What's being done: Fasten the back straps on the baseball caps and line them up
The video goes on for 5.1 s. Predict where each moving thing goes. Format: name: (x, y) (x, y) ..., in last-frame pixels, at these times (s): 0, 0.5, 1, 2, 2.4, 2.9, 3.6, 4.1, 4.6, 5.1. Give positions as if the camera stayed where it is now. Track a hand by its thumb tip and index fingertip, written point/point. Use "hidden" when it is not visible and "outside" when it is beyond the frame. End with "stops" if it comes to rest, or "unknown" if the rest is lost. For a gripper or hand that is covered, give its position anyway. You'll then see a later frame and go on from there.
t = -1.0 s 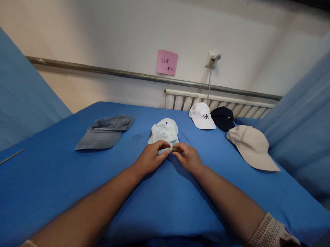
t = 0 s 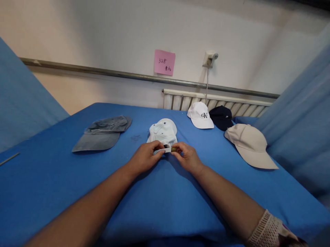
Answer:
right hand: (173, 153)/(171, 149) (172, 153)/(170, 150) (173, 152)/(172, 148) (172, 153)/(171, 150) (171, 154)/(170, 151) (170, 155)/(169, 152) (182, 145)/(179, 139) (171, 153)/(168, 148) (170, 155)/(168, 152) (173, 151)/(172, 148)

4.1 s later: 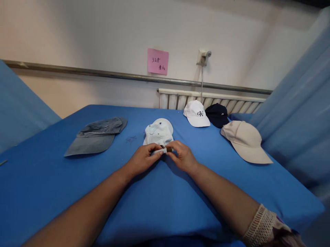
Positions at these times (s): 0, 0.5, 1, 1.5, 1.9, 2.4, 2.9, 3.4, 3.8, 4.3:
left hand: (164, 153)/(164, 153) (163, 153)/(164, 155) (160, 154)/(163, 148) (158, 151)/(162, 146) (161, 149)/(161, 148) (161, 149)/(159, 150) (163, 151)/(161, 153) (157, 146)/(158, 145) (165, 153)/(162, 161) (165, 156)/(171, 153)

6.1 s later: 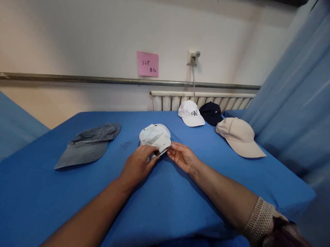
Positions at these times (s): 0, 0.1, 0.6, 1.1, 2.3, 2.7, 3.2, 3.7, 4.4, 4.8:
left hand: (158, 157)/(158, 153) (159, 157)/(159, 153) (159, 158)/(160, 153) (159, 158)/(161, 154) (161, 159)/(164, 154) (161, 159)/(163, 154) (161, 159)/(162, 154) (161, 159)/(162, 154) (163, 161)/(165, 154) (154, 151)/(155, 146)
right hand: (171, 145)/(170, 143) (170, 146)/(170, 142) (166, 152)/(168, 143) (167, 149)/(171, 141) (164, 152)/(170, 141) (164, 151)/(170, 141) (164, 152)/(170, 142) (165, 152)/(171, 143) (163, 152)/(170, 142) (166, 148)/(171, 144)

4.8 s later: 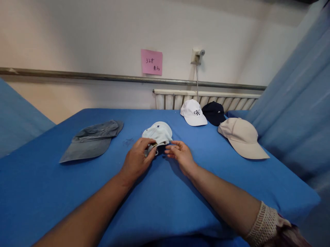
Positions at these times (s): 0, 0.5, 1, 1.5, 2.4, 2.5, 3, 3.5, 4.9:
pale blue baseball cap: (157, 135) (157, 136) (154, 138) (155, 140) (158, 140) stops
left hand: (155, 148)/(157, 143) (159, 151)/(161, 146) (153, 145)/(154, 145) (160, 151)/(161, 151) (158, 156)/(165, 149) (160, 157)/(165, 150) (160, 157)/(168, 153) (166, 156)/(166, 149) (166, 157)/(166, 153)
right hand: (168, 146)/(172, 143) (169, 145)/(173, 137) (164, 149)/(165, 153) (169, 145)/(172, 140) (170, 146)/(170, 147) (170, 146)/(170, 148) (171, 148)/(175, 145) (169, 149)/(174, 143) (169, 148)/(171, 142)

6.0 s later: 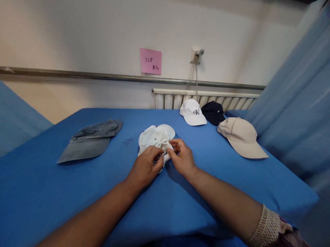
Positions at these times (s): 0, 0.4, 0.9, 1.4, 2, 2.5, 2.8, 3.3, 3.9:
left hand: (162, 157)/(164, 156) (163, 158)/(165, 159) (163, 157)/(164, 155) (163, 157)/(165, 160) (163, 159)/(169, 154) (157, 155)/(159, 151) (156, 156)/(158, 152) (163, 155)/(163, 158) (162, 157)/(160, 156)
right hand: (168, 149)/(169, 143) (167, 150)/(168, 144) (167, 151)/(167, 144) (166, 152)/(166, 145) (168, 147)/(171, 142) (168, 152)/(161, 147) (164, 156)/(159, 152) (166, 152)/(167, 159) (163, 162)/(166, 160)

